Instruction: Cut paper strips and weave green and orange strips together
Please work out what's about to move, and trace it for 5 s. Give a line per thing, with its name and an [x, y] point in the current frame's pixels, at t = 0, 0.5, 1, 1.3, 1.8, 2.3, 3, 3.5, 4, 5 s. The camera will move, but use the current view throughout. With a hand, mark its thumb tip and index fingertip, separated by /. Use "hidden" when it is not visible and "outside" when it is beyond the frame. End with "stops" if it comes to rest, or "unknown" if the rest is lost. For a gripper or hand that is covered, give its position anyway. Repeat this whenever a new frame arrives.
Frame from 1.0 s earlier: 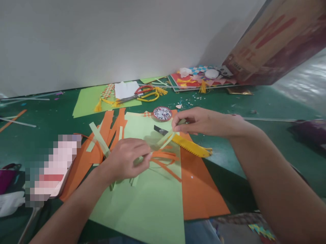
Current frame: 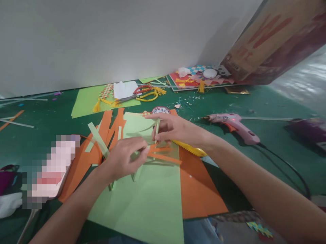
light green paper strip: [157, 129] [161, 131] [161, 135] [161, 132] [163, 124] [161, 122] [158, 129] [157, 124] [162, 120] [164, 118]
orange paper strips woven with a green strip: [155, 152] [155, 153] [158, 154] [157, 151] [154, 143] [152, 139] [153, 140] stops
left hand: [147, 147]/[143, 157] [147, 150]/[143, 159] [149, 151]/[147, 156] [148, 148]/[146, 153] [145, 142]/[145, 145] [142, 136]/[143, 141] [144, 136]/[144, 141] [144, 138]/[145, 141] [145, 139]/[147, 140] [144, 138]/[145, 138]
right hand: [154, 138]/[143, 120] [158, 132]/[148, 117] [158, 137]/[146, 120] [158, 135]/[147, 116] [159, 129]/[152, 106] [157, 131]/[148, 108] [153, 135]/[145, 114] [156, 130]/[148, 111] [157, 122]/[155, 103] [158, 121]/[158, 99]

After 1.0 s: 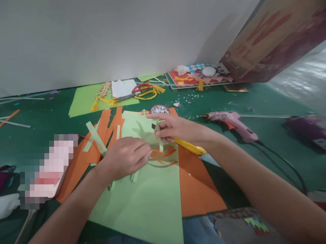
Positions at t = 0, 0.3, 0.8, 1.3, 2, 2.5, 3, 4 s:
light green paper strip: [159, 134] [160, 131] [161, 123] [160, 120] [157, 128] [155, 123] [160, 118] [163, 116]
orange paper strips woven with a green strip: [156, 153] [155, 150] [153, 142] [151, 138] [152, 139] stops
left hand: [147, 150]/[145, 155] [147, 147]/[145, 152] [143, 141]/[143, 144] [140, 135]/[141, 140] [142, 135]/[142, 140] [142, 136]/[143, 140] [143, 138]/[146, 139] [142, 137]/[143, 137]
right hand: [157, 136]/[144, 118] [157, 134]/[146, 115] [158, 128]/[150, 104] [155, 130]/[146, 106] [152, 133]/[143, 113] [154, 129]/[146, 110] [156, 121]/[153, 101] [156, 120]/[156, 98]

